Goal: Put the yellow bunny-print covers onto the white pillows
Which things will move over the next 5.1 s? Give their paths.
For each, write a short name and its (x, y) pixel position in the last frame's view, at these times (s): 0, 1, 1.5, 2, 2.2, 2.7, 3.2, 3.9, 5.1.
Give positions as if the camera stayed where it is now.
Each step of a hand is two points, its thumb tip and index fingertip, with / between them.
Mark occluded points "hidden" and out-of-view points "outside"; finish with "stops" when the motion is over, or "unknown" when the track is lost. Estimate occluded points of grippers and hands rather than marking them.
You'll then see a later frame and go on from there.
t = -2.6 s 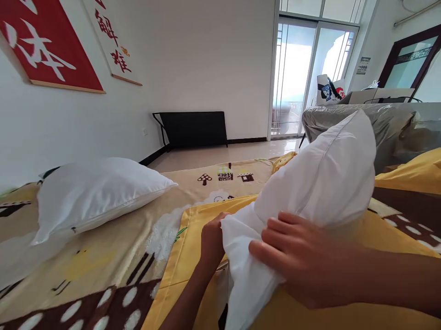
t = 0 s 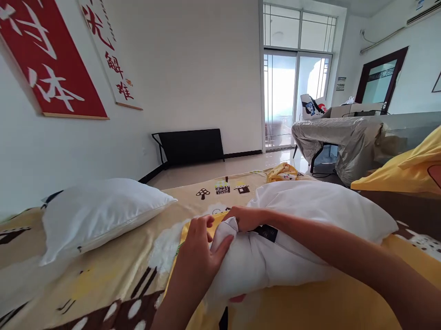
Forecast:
white pillow: (307, 229) (303, 226) (307, 202) (320, 191) (325, 187) (321, 212) (327, 219) (331, 228) (338, 222)
yellow bunny-print pillow cover: (289, 303) (289, 303) (289, 303) (289, 303) (289, 303) (286, 284) (275, 297) (240, 329) (278, 311)
left hand: (229, 237)/(218, 231) (219, 225)/(216, 233) (206, 243)/(210, 241) (293, 298)/(288, 264) (287, 292)/(284, 264) (293, 301)/(295, 287) (248, 293)/(252, 304) (244, 253)/(254, 244) (239, 233)/(248, 228)
right hand: (236, 230)/(230, 235) (239, 260)/(226, 227) (275, 181)/(270, 178) unknown

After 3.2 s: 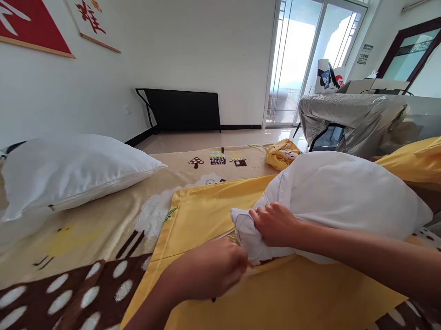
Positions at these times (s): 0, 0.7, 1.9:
white pillow: (334, 202) (340, 211) (344, 205)
yellow bunny-print pillow cover: (276, 284) (229, 296) (272, 293)
left hand: (240, 268)/(243, 277) (236, 225)/(247, 217) (233, 207)/(243, 202)
right hand: (263, 229)/(259, 224) (263, 263)/(257, 253) (242, 223)/(241, 224)

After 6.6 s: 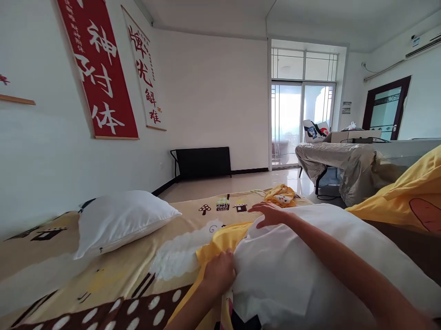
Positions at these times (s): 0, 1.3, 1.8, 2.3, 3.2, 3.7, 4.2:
white pillow: (320, 266) (319, 248) hidden hidden (335, 242) (323, 240) (323, 240)
yellow bunny-print pillow cover: (220, 246) (224, 254) (229, 236) (246, 213) (251, 253) (241, 247) (247, 244)
left hand: (225, 267)/(229, 261) (237, 218)/(235, 215) (276, 210)/(277, 205) (236, 223)/(239, 218) (264, 225)/(264, 216) unknown
right hand: (257, 234)/(249, 220) (258, 256)/(251, 254) unknown

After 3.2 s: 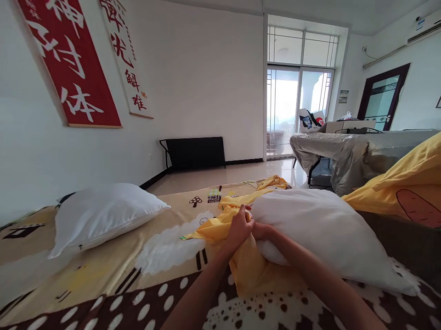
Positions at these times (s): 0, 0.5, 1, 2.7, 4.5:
white pillow: (322, 234) (310, 233) stops
yellow bunny-print pillow cover: (238, 249) (227, 244) (234, 239) (227, 229) (223, 240)
right hand: (237, 221)/(236, 220) (237, 242)/(240, 242) (258, 247)/(256, 247) (220, 235)/(220, 243) (235, 224)/(235, 228)

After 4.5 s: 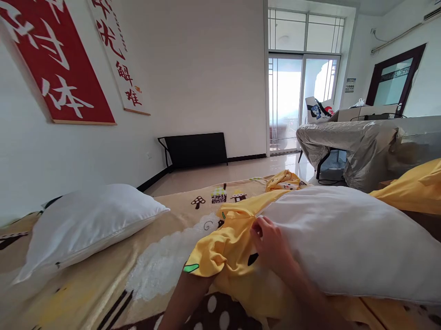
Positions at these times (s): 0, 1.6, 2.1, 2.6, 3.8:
yellow bunny-print pillow cover: (238, 257) (229, 261) (228, 258) (229, 257) (236, 242)
right hand: (252, 234)/(251, 239) (258, 281)/(263, 277) (255, 281)/(258, 279) (255, 240)/(254, 244) (234, 298)/(243, 303)

